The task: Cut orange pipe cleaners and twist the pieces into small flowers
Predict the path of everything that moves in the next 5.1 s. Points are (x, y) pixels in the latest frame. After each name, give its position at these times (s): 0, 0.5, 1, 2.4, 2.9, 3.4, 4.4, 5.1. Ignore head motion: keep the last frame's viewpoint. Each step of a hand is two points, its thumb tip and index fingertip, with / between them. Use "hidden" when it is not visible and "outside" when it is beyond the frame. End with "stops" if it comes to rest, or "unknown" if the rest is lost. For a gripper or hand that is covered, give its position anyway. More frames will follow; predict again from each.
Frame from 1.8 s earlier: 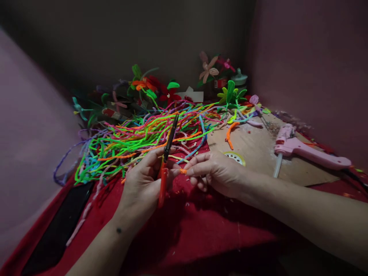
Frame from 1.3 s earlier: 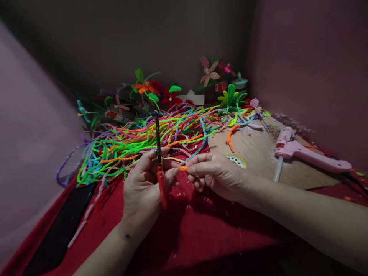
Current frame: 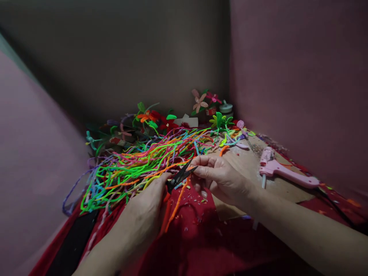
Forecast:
red and yellow handled scissors: (171, 185) (172, 185) (175, 186) (175, 186) (170, 186) (173, 189) (175, 194) (172, 176)
orange pipe cleaner: (181, 196) (181, 196) (182, 194) (182, 196) (182, 198) (182, 196) (190, 174) (180, 185)
left hand: (164, 195)/(172, 176) (161, 195)/(171, 175) (162, 197)/(174, 177) (162, 196)/(172, 175) (159, 198)/(169, 175) (161, 199)/(169, 179) (162, 207)/(173, 186) (187, 187)/(179, 167)
right hand: (193, 170)/(192, 172) (191, 174)/(191, 176) (192, 174)/(190, 175) (192, 179)/(190, 178) (190, 175)/(190, 177) (191, 174)/(190, 173) (192, 175)/(192, 174) (191, 176)/(191, 179)

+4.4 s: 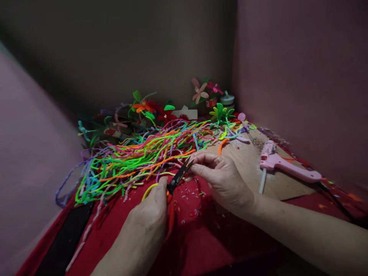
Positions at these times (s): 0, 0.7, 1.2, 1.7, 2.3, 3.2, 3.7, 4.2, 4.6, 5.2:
red and yellow handled scissors: (171, 187) (169, 168) (156, 165) (166, 164) (163, 159) (155, 165) (164, 167) (169, 170) (167, 169) (165, 169)
orange pipe cleaner: (188, 166) (176, 178) (173, 173) (175, 191) (207, 221) (222, 217) (224, 210) (229, 213) (249, 234) (244, 225)
left hand: (158, 200)/(169, 179) (184, 181)/(176, 160) (174, 178)/(167, 161) (187, 173)/(182, 166) (181, 172)/(175, 159) (171, 173)/(165, 162) (179, 177)/(173, 164) (181, 184)/(171, 164) (180, 182)/(176, 171) (178, 179)/(172, 166)
right hand: (190, 168)/(190, 167) (189, 169)/(189, 172) (190, 157)/(195, 164) (191, 154)/(191, 159) (177, 184)/(183, 188) (181, 186)/(188, 191) (180, 187)/(182, 189) (182, 186)/(186, 188) (186, 188)/(181, 196) (182, 189)/(183, 197)

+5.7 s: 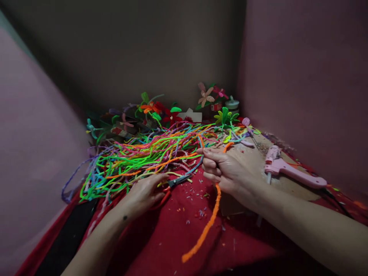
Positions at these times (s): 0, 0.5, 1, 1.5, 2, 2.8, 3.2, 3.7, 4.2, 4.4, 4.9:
orange pipe cleaner: (217, 203) (193, 202) (183, 167) (192, 173) (184, 164) (178, 166) (177, 165) (178, 167) (175, 161) stops
right hand: (203, 151)/(201, 152) (201, 148)/(208, 149) (205, 142)/(201, 141) (195, 153)/(187, 155) (186, 173)/(186, 182) (187, 176)/(185, 180) (186, 173)/(184, 177) (183, 174)/(187, 180) (184, 171)/(191, 175) (185, 170)/(191, 174) (184, 173)/(186, 183)

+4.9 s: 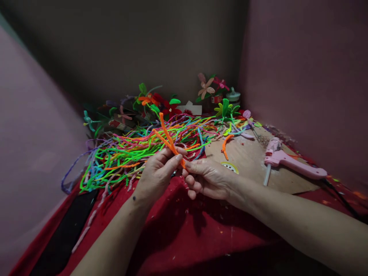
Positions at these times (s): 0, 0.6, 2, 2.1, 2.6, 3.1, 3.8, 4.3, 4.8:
orange pipe cleaner: (174, 149) (173, 148) (179, 156) (180, 155) (178, 153) (181, 155) (178, 169) (172, 164) (184, 156)
left hand: (183, 157)/(185, 152) (183, 155)/(183, 151) (186, 155)/(181, 159) (186, 155)/(181, 159) (185, 156)/(183, 163) (184, 158)/(189, 161) (183, 174)/(180, 180) (179, 162)/(183, 161) (186, 164)/(182, 168)
right hand: (182, 163)/(184, 173) (181, 166)/(187, 172) (184, 165)/(182, 168) (184, 165)/(181, 168) (186, 163)/(184, 167) (189, 162)/(187, 165) (190, 177)/(190, 183) (186, 161)/(191, 170) (185, 166)/(189, 176)

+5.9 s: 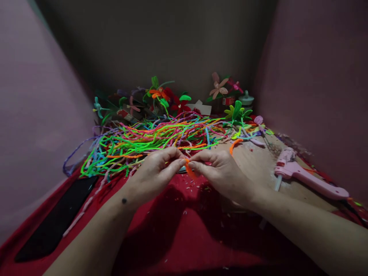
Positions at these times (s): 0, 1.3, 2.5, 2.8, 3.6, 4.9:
orange pipe cleaner: (188, 166) (191, 173) (198, 152) stops
left hand: (189, 160)/(186, 169) (192, 160)/(190, 165) (195, 174)/(206, 175) (195, 171)/(203, 169) (198, 163)/(190, 152) (194, 159)/(189, 158)
right hand: (190, 163)/(189, 171) (186, 173)/(187, 177) (197, 158)/(198, 158) (198, 161)/(198, 162) (196, 165)/(193, 158) (195, 161)/(195, 161)

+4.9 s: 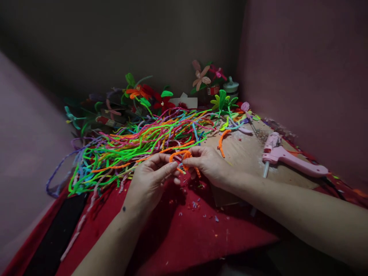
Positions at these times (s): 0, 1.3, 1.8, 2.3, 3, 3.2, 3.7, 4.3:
left hand: (180, 164)/(175, 163) (187, 171)/(184, 172) (186, 168)/(183, 172) (187, 167)/(179, 168) (191, 167)/(187, 164) (191, 169)/(190, 170) (183, 163)/(183, 166) (179, 163)/(179, 167)
right hand: (183, 164)/(183, 163) (183, 167)/(182, 166) (183, 166)/(181, 165) (182, 168)/(182, 167) (181, 158)/(183, 164) (182, 157)/(184, 164) (182, 156)/(184, 163) (179, 173)/(179, 174)

